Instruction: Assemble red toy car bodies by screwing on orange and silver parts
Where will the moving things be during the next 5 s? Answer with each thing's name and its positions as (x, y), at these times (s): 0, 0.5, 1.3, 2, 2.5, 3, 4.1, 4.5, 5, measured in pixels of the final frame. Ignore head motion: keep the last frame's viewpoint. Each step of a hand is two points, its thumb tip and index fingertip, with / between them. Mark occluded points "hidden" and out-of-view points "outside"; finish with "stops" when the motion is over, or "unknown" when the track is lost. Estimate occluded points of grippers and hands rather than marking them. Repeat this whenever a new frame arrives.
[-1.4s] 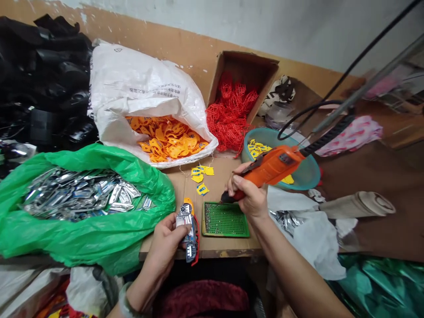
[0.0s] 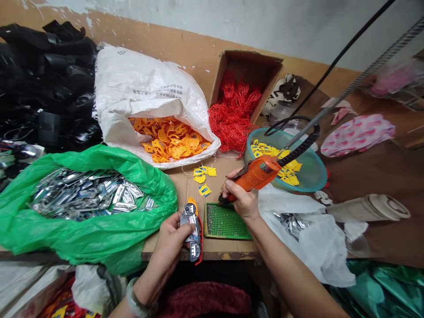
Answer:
orange electric screwdriver: (254, 177) (263, 174) (264, 180) (264, 180) (270, 180) (261, 186) (273, 190) (279, 200) (268, 202)
right hand: (228, 180)/(231, 176) (231, 180)/(236, 175) (237, 183)/(240, 179) (236, 184)/(241, 180) (240, 183)/(243, 178) (232, 190)/(235, 186) (241, 194)/(244, 189) (244, 203)/(246, 198) (237, 205)/(239, 201)

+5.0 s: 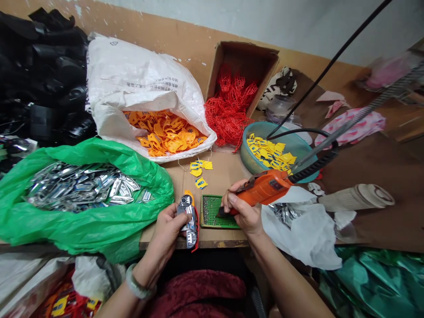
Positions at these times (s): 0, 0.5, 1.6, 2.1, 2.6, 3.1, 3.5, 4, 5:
orange electric screwdriver: (260, 191) (278, 183) (250, 180) (250, 178) (253, 177) (247, 178) (254, 177) (251, 170) (251, 172)
right hand: (231, 194)/(233, 190) (239, 188)/(241, 183) (210, 197)/(212, 189) (209, 194)/(212, 186) (213, 193)/(214, 185) (208, 196)/(210, 188) (214, 189)/(217, 182) (215, 179)/(219, 174) (213, 181)/(217, 175)

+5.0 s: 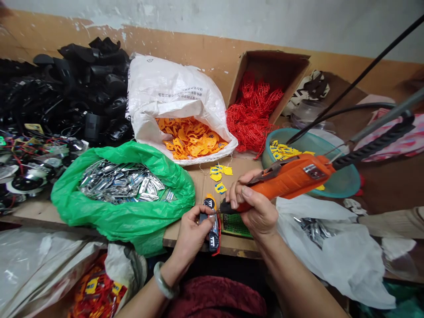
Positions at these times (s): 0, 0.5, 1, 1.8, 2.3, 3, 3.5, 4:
orange electric screwdriver: (284, 181) (301, 189) (285, 189) (288, 191) (290, 194) (282, 188) (263, 189) (257, 187)
left hand: (216, 218)/(212, 214) (215, 217)/(201, 203) (215, 217)/(205, 206) (215, 218)/(210, 213) stops
right hand: (242, 187)/(245, 181) (250, 201)/(251, 193) (238, 202)/(240, 192) (238, 204)/(240, 196) (240, 207)/(239, 198) (233, 204)/(235, 197) (219, 211)/(223, 206) (219, 220)/(221, 209)

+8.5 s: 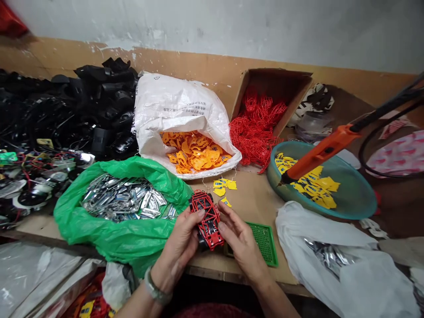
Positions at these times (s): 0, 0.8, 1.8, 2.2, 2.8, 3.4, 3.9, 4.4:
black toy car chassis: (204, 224) (208, 221) (212, 219) (212, 218) (211, 218) (212, 233) (204, 236) (206, 244)
red toy car roll cage: (207, 218) (211, 215) (215, 215) (214, 215) (214, 215) (213, 232) (205, 238) (207, 247)
left hand: (209, 210)/(208, 204) (215, 210)/(212, 203) (213, 210)/(211, 200) (217, 214)/(213, 204) (217, 216)/(215, 205) (217, 229)/(213, 211) (207, 239)/(206, 220) unknown
right hand: (217, 224)/(214, 202) (216, 235)/(222, 211) (222, 234)/(226, 221) (219, 236)/(225, 219) (218, 235)/(222, 220) (222, 243)/(221, 222) (206, 173)/(204, 172) (199, 157)/(198, 153)

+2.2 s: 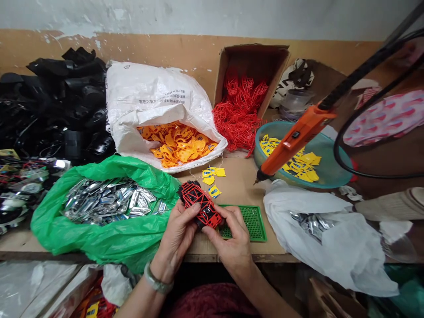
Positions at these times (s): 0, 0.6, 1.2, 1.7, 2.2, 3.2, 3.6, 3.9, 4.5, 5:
black toy car chassis: (199, 207) (198, 207) (199, 221) (193, 225) (196, 232) (201, 248) (201, 276) outside (209, 285) (214, 288)
red toy car roll cage: (200, 203) (200, 203) (200, 220) (195, 226) (197, 235) (202, 256) (201, 283) outside (189, 280) (192, 283)
orange toy car hood: hidden hidden hidden hidden (180, 144) (207, 217) (204, 240) (208, 269) (214, 247) (213, 244)
left hand: (202, 203)/(199, 193) (203, 204)/(201, 194) (202, 217)/(199, 200) (195, 227)/(196, 209) unknown
right hand: (207, 223)/(211, 205) (207, 222)/(209, 207) (210, 228)/(208, 210) (191, 163)/(189, 163) (183, 148)/(182, 145) (209, 220)/(215, 209) (209, 237)/(212, 234) (207, 275)/(200, 246) (212, 252)/(211, 253) (224, 242)/(213, 246)

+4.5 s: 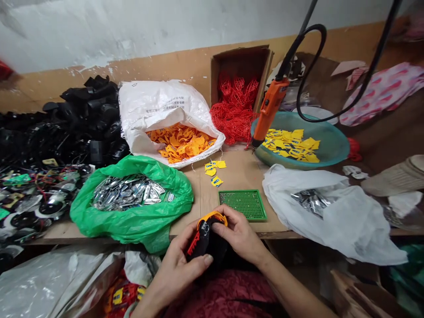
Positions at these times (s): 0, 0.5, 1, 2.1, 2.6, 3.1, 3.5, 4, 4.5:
orange electric screwdriver: (268, 111) (268, 111) (268, 111) (268, 111) (268, 111) (268, 111) (272, 115) (288, 129) (302, 165)
black toy car chassis: (210, 246) (214, 248) (213, 252) (210, 266) (203, 255) (202, 259) (206, 247) (225, 254) (246, 260)
red toy car roll cage: (193, 243) (196, 244) (194, 249) (198, 272) (203, 261) (203, 264) (207, 251) (225, 258) (247, 264)
orange toy car hood: (213, 218) (212, 216) (213, 218) (208, 228) (198, 220) (200, 225) (205, 215) (223, 221) (242, 225)
left hand: (210, 254)/(206, 219) (211, 254)/(207, 218) (209, 254)/(207, 220) (207, 235)/(213, 237) (203, 222)/(207, 215) (204, 224)/(206, 221) (210, 216)/(212, 215) (225, 221)/(228, 226) (245, 225)/(249, 229)
right hand: (212, 221)/(211, 224) (221, 212)/(213, 218) (222, 217)/(212, 220) (206, 223)/(202, 216) (204, 223)/(202, 213) (244, 172)/(244, 167) (255, 141)/(271, 123) (262, 156)/(266, 143) (267, 174)/(271, 170)

